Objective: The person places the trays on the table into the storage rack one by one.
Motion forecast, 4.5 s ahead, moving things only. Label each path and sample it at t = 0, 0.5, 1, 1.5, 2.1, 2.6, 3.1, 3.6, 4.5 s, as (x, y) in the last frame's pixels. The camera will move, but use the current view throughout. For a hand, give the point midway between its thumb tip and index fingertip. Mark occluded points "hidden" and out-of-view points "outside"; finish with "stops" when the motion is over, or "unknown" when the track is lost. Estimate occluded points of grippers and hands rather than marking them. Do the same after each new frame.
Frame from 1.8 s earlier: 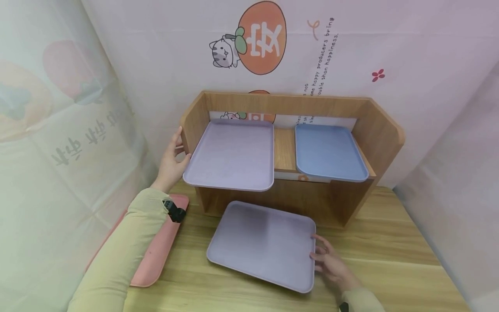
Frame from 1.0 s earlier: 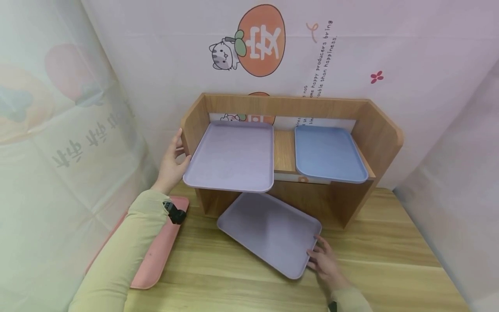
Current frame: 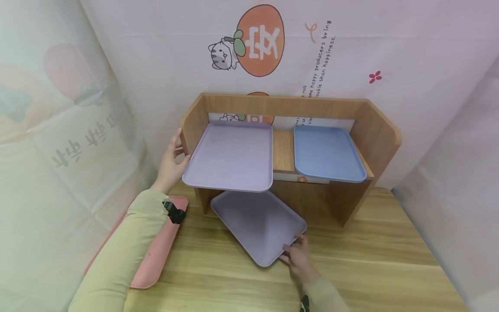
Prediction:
purple plastic tray: (259, 224) (255, 223) (254, 223) (251, 225) (244, 227) (238, 220) (236, 217) stops
right hand: (294, 241) (293, 239) (306, 228) (297, 240) (285, 247) (275, 242) (271, 238) (268, 235) (289, 238)

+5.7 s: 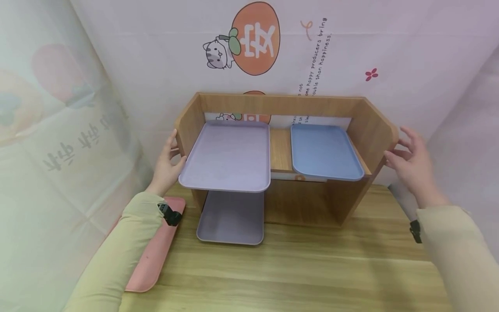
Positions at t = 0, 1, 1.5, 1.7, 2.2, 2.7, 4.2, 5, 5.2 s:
pink plastic tray: (153, 248) (153, 248) (153, 248) (153, 248) (149, 238) (153, 235) (163, 229) (167, 233) (167, 234)
left hand: (186, 144) (167, 163) (142, 209) (137, 227) (135, 249) (145, 246) (156, 242) (146, 240) (141, 239)

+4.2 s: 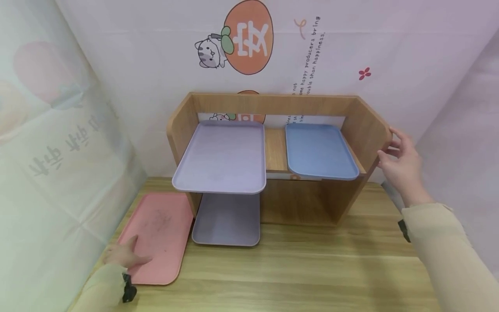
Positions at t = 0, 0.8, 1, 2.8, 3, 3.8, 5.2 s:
pink plastic tray: (156, 236) (158, 237) (157, 239) (149, 238) (142, 243) (149, 259) (295, 235)
left hand: (150, 247) (139, 244) (134, 243) (116, 236) (100, 243) (103, 256) (260, 230)

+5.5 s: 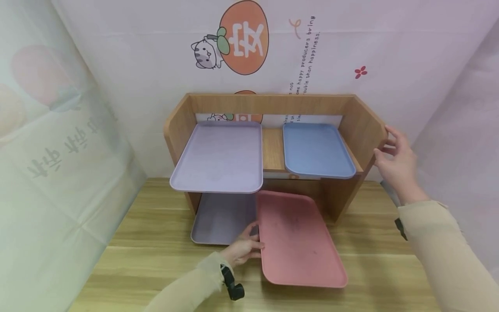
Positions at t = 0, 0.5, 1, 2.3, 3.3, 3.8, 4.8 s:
pink plastic tray: (297, 237) (302, 238) (305, 235) (306, 232) (304, 223) (301, 214) hidden
left hand: (268, 234) (275, 236) (278, 235) (282, 245) (280, 241) (275, 232) unknown

